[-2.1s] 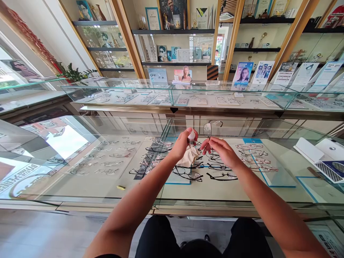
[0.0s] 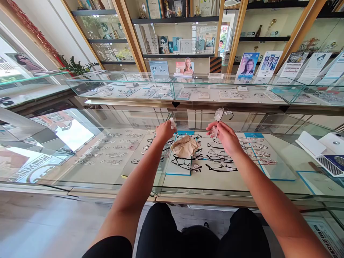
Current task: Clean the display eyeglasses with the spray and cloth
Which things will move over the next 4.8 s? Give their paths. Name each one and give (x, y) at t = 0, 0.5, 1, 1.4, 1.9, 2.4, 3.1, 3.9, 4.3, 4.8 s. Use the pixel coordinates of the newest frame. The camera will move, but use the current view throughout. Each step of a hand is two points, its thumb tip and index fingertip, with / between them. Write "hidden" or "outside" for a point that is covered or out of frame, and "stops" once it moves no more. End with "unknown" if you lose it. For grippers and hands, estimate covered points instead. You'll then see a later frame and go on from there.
beige cleaning cloth: (185, 146) (185, 146) (186, 139) (193, 129) (201, 120) (201, 121) (199, 130) (209, 130) stops
thin metal-frame eyeglasses: (217, 123) (218, 122) (218, 121) (216, 123) (210, 127) (207, 128) (203, 132) stops
left hand: (175, 130)/(173, 126) (183, 142)/(182, 138) (183, 125)/(182, 127) (189, 118)/(185, 122) (195, 120)/(188, 123) (202, 129)/(198, 131) (204, 128)/(202, 133) (202, 126)/(201, 137) (205, 133)/(200, 132) (201, 127)/(199, 135)
right hand: (217, 123)/(209, 127) (217, 122)/(210, 126) (217, 122)/(210, 126) (215, 123)/(208, 128) (210, 128)/(202, 135) (207, 131)/(201, 138) (203, 137)/(200, 147) (201, 139)/(199, 151) (205, 136)/(203, 143) (206, 138)/(204, 146)

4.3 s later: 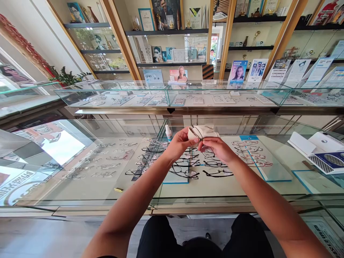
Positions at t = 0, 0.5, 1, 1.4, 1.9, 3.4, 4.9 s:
beige cleaning cloth: (202, 134) (201, 136) (201, 137) (202, 134) (198, 132) (202, 147) (208, 149)
thin metal-frame eyeglasses: (197, 136) (198, 137) (198, 137) (198, 136) (199, 134) (205, 132) (205, 134)
left hand: (201, 139)/(196, 138) (196, 133)/(195, 141) (197, 134)/(195, 141) (202, 140)/(198, 140) (190, 127)/(194, 131) (211, 146)/(204, 147) (206, 143)/(201, 149)
right hand: (201, 142)/(199, 149) (202, 144)/(201, 152) (201, 145)/(200, 153) (201, 144)/(200, 152) (204, 140)/(200, 146) (205, 136)/(198, 135) (205, 135)/(198, 136)

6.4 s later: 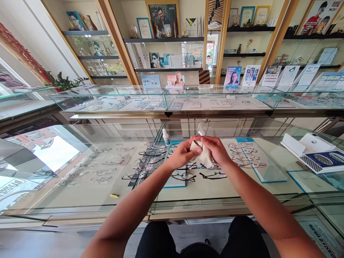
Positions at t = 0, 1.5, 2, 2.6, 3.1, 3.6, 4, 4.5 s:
beige cleaning cloth: (204, 153) hidden (150, 132) stops
thin metal-frame eyeglasses: (201, 138) (215, 125) (218, 107) (211, 101) (201, 88) (200, 85) (201, 82) (199, 81)
right hand: (201, 138)/(194, 139) (217, 126)/(211, 128) (220, 107)/(219, 122) (223, 104)/(218, 99) (215, 102)/(224, 79) (215, 100)/(224, 74) (217, 96)/(224, 69) (215, 97)/(230, 65)

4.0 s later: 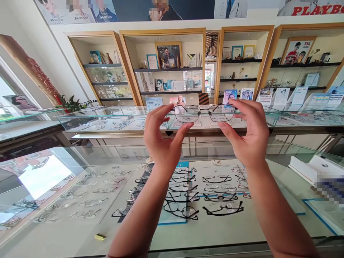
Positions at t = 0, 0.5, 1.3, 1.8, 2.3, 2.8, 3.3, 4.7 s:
right hand: (220, 124)/(226, 102) (218, 125)/(231, 98) (218, 127)/(236, 97) (211, 128)/(239, 100) (216, 126)/(231, 102) (216, 125)/(228, 104) (214, 125)/(225, 105) (216, 127)/(232, 105)

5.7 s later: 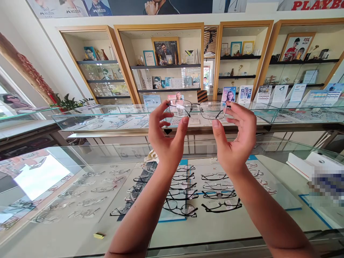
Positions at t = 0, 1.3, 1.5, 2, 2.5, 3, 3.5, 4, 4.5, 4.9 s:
thin metal-frame eyeglasses: (196, 110) (204, 113) (204, 112) (198, 111) (202, 115) (202, 114) (202, 115) (204, 116) (204, 116) (208, 135)
left hand: (184, 119)/(169, 101) (183, 121)/(181, 120) (192, 124)/(178, 116) (189, 122)/(170, 107) (190, 125)/(171, 107) (193, 125)/(173, 106) (193, 127)/(172, 104) (195, 125)/(178, 106) (195, 126)/(180, 107) (202, 141)/(196, 119)
right hand: (214, 125)/(228, 104) (221, 122)/(230, 100) (230, 119)/(234, 99) (229, 127)/(237, 100) (235, 117)/(228, 103) (237, 114)/(226, 106) (234, 113)/(225, 108) (235, 111)/(226, 110) (235, 112)/(225, 111) (210, 134)/(211, 139)

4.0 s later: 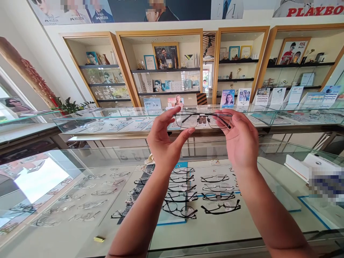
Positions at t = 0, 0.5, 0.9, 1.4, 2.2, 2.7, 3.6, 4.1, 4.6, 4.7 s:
thin metal-frame eyeglasses: (202, 120) (202, 120) (207, 138) (207, 130) (214, 145) (216, 165) (218, 171) (218, 171) hidden hidden
black round-frame eyeglasses: (180, 211) (180, 211) (180, 211) (180, 211) (180, 211) (180, 211) (183, 208) (189, 184) (198, 162) (199, 163)
left hand: (194, 129)/(178, 111) (194, 129)/(180, 111) (201, 144)/(195, 123) (202, 131)/(201, 136) (209, 145)/(211, 148) (214, 163)/(215, 165) (180, 206)/(179, 207) (192, 180)/(189, 181) (199, 164)/(195, 165) (199, 165)/(195, 166)
right hand: (232, 115)/(223, 114) (232, 116)/(223, 115) (209, 137)/(209, 142) (206, 130)/(209, 137) (229, 130)/(228, 136) (245, 140)/(245, 149) unknown

